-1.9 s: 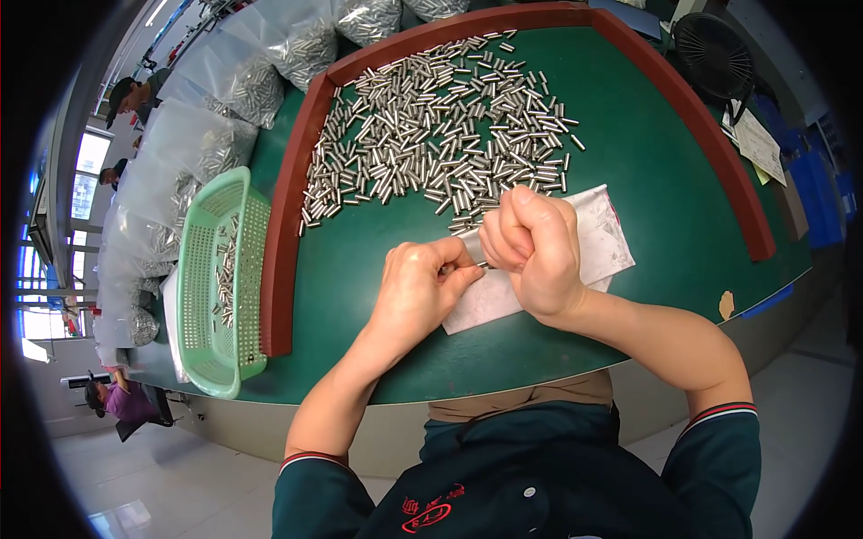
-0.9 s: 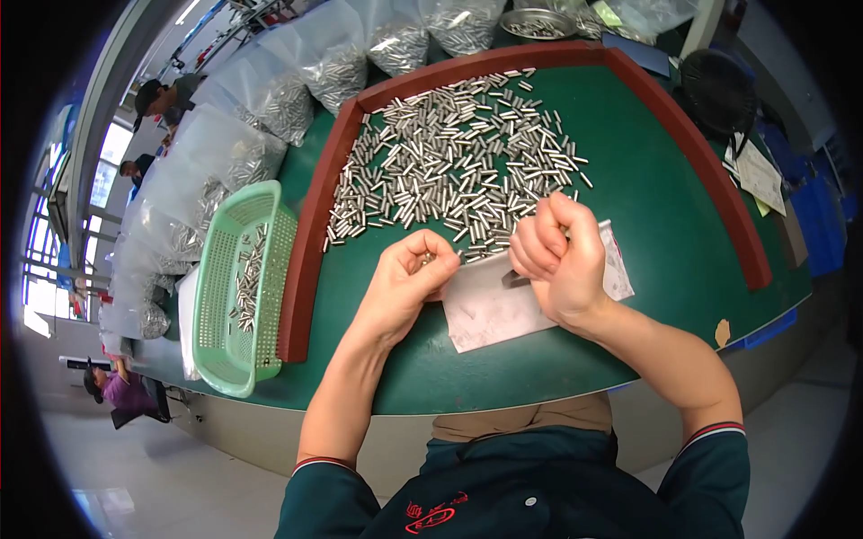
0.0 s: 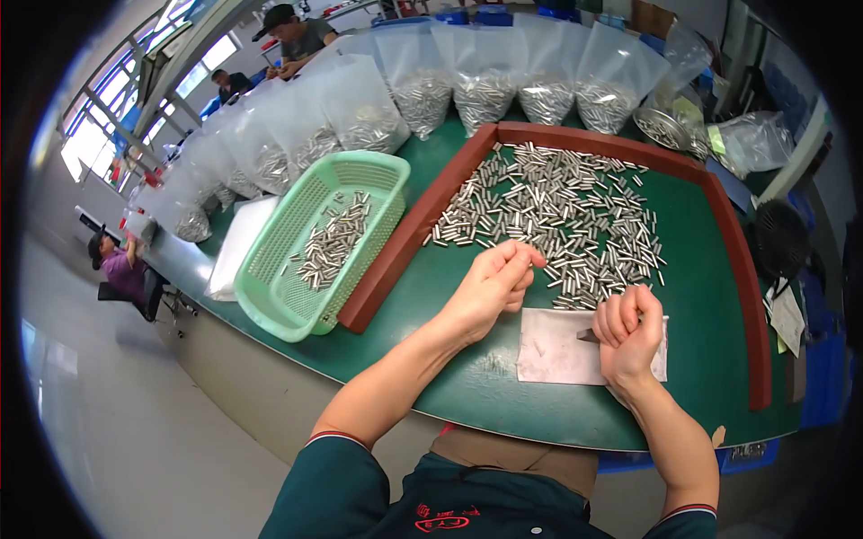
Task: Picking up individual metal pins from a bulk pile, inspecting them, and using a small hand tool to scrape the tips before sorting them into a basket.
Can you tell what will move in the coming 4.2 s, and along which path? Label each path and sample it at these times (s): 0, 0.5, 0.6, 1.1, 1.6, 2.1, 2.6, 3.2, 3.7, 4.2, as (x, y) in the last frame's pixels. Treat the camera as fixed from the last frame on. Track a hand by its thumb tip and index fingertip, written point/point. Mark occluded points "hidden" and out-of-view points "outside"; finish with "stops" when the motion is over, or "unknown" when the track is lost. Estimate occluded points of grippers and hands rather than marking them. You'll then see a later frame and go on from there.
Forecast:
small silver metal pin: hidden hidden hidden hidden (552, 276) (552, 277) (554, 279) (523, 278) hidden hidden
left hand: (524, 251)/(533, 264) (377, 211)/(365, 196) (437, 211)/(433, 197) (546, 285)/(553, 276) (544, 278)/(554, 274) (546, 280)/(558, 270) (548, 278)/(561, 274) (527, 253)/(536, 271) (553, 282)/(549, 270) (541, 284)/(525, 268)

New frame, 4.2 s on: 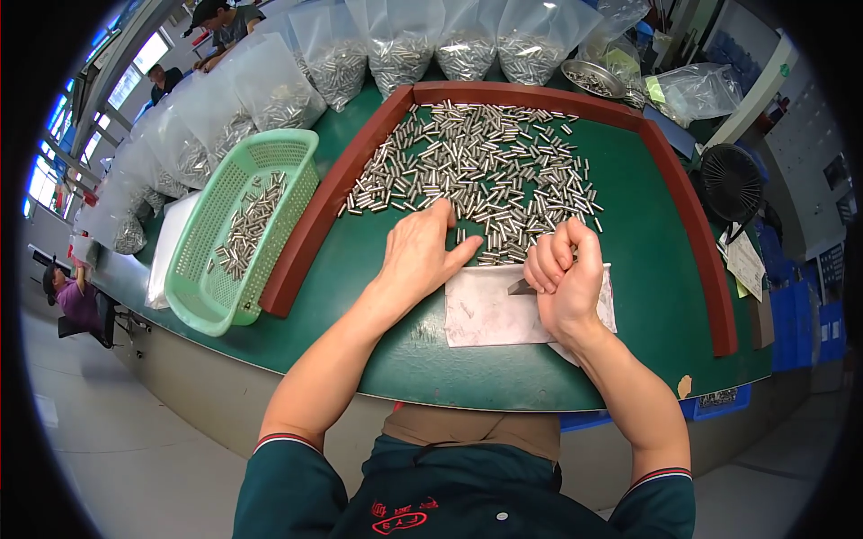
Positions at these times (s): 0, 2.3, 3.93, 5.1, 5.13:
small silver metal pin: hidden (462, 215) (496, 295) (480, 252) (479, 248)
left hand: (468, 242)/(449, 227) (454, 210)/(461, 214) (485, 297)/(477, 294) (474, 252)/(478, 248) (474, 249)/(479, 244)

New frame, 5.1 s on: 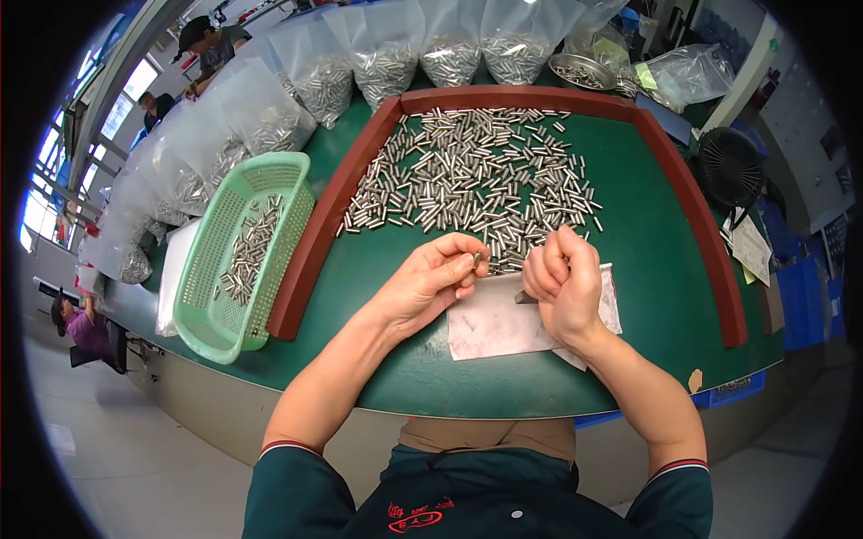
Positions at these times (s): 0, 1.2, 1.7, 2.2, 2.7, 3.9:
left hand: (471, 260)/(477, 254) (479, 260)/(476, 266) (490, 269)/(486, 264) (468, 246)/(476, 235) (464, 237)/(484, 232) (484, 258)/(477, 254)

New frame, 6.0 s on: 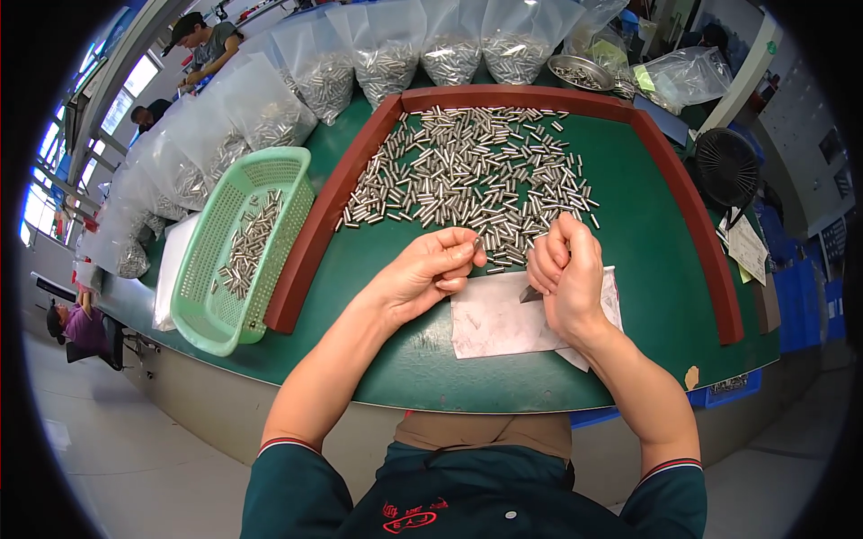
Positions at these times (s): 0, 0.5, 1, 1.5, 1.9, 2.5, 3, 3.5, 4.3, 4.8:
flat metal scraper blade: (531, 294) (532, 294) (530, 295) (527, 296) (517, 294) (515, 292) (512, 291) (510, 295) (512, 294) hidden
small silver metal pin: (479, 243) (482, 253) (479, 252) (492, 296) (496, 300) (497, 299) (496, 299) (467, 242) hidden hidden
left hand: (466, 244)/(472, 244) (471, 253)/(477, 250) (472, 247)/(480, 255) (490, 306)/(481, 291) (488, 304)/(477, 300) (490, 303)/(481, 298) (487, 302)/(476, 300) (455, 239)/(465, 238) (481, 268)/(474, 259) (458, 237)/(466, 238)

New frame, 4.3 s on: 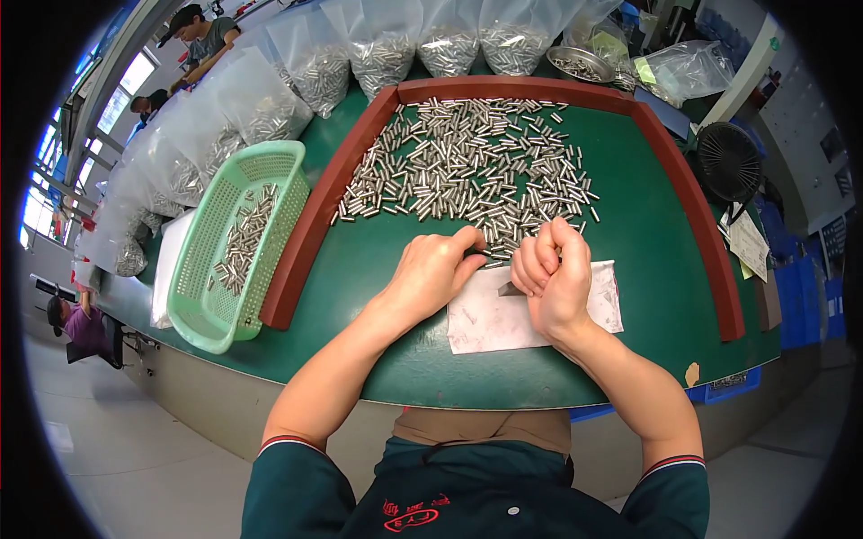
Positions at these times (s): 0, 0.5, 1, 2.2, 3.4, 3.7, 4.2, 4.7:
small silver metal pin: hidden (470, 235) (470, 239) (493, 290) (466, 247) (448, 242) hidden hidden
left hand: (479, 261)/(472, 252) (456, 231)/(464, 232) (462, 231)/(473, 237) (479, 295)/(473, 290) (461, 236)/(470, 236) (442, 212)/(455, 229) (471, 231)/(468, 218) (468, 231)/(458, 227)

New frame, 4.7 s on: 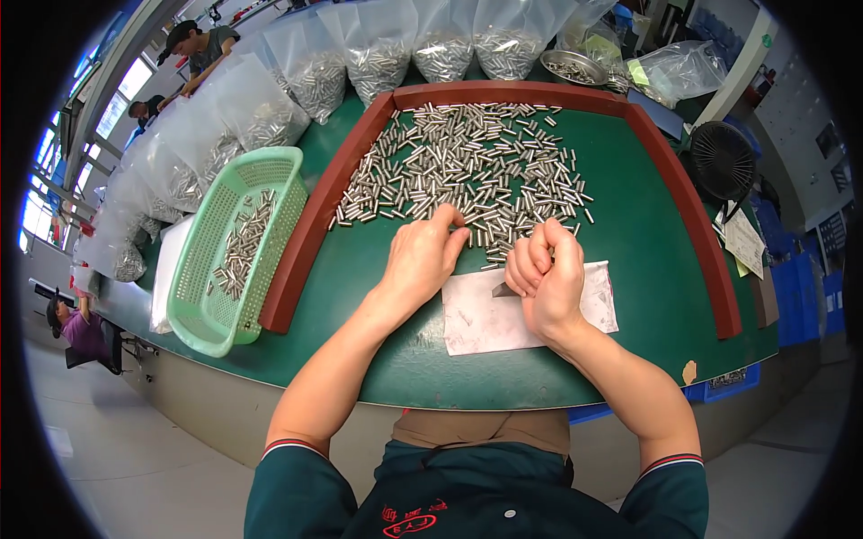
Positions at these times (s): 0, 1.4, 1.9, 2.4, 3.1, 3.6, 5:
flat metal scraper blade: (504, 290) hidden hidden hidden hidden (665, 269) (543, 252)

